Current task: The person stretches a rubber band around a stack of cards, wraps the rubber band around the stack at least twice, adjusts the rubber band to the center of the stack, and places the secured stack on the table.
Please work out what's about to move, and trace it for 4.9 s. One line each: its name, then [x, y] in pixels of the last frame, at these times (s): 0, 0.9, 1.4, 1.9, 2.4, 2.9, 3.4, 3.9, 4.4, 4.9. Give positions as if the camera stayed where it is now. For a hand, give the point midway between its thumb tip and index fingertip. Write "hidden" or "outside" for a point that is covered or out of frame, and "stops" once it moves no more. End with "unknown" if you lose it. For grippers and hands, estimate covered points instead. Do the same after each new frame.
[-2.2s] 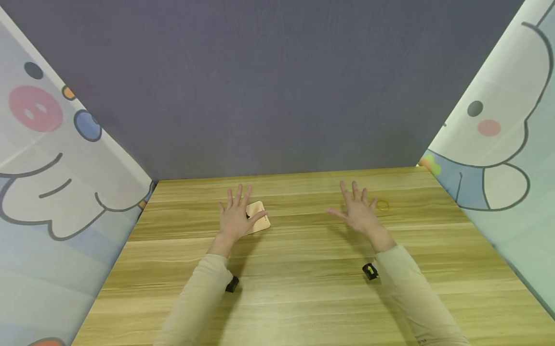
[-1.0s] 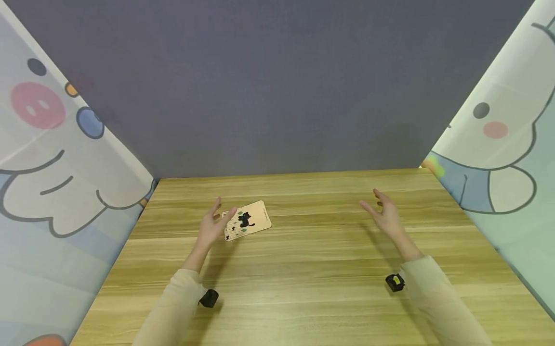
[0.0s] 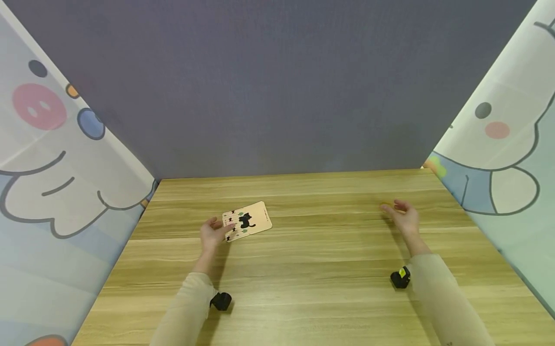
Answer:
yellow rubber band: [387, 209] [387, 209] [387, 209] [384, 207] [384, 208] [384, 208] [384, 209] [385, 210] [383, 210] [374, 214]
left hand: [220, 225] [227, 228] [230, 230] [230, 232] [229, 233] [229, 235] [230, 234] [230, 234] [228, 232] [224, 230]
right hand: [395, 204] [395, 205] [395, 208] [396, 212] [396, 213] [398, 213] [399, 212] [398, 211] [389, 205] [377, 206]

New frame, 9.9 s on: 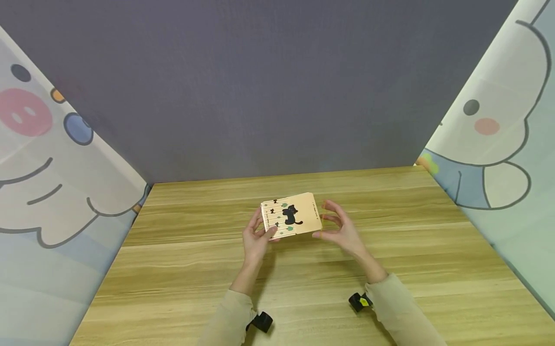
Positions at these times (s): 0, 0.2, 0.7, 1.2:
stack of cards with black cat print: [291, 215] [293, 215] [297, 218] [300, 222]
right hand: [320, 221] [318, 220] [316, 214] [316, 205]

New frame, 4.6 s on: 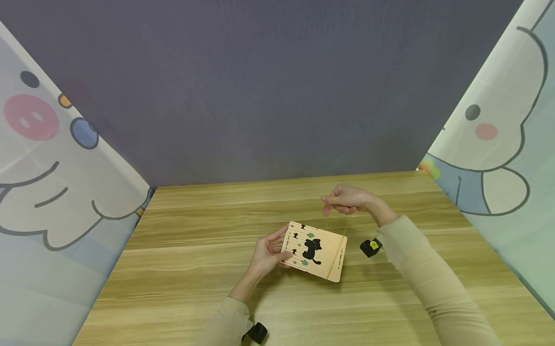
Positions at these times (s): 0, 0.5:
right hand: [324, 209] [321, 221]

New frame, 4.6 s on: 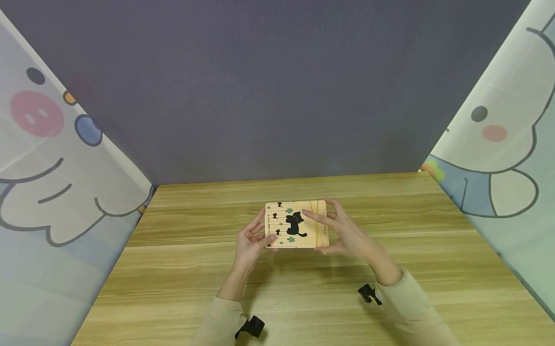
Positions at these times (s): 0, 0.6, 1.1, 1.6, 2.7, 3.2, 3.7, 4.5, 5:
stack of cards with black cat print: [297, 224] [296, 223] [296, 222] [293, 216] [295, 212] stops
yellow rubber band: [315, 224] [317, 222] [317, 220] [311, 213] stops
left hand: [268, 226] [267, 225] [268, 226] [265, 221] [268, 214] stops
right hand: [311, 236] [312, 234] [314, 236] [317, 231] [324, 222] [318, 230] [305, 234] stops

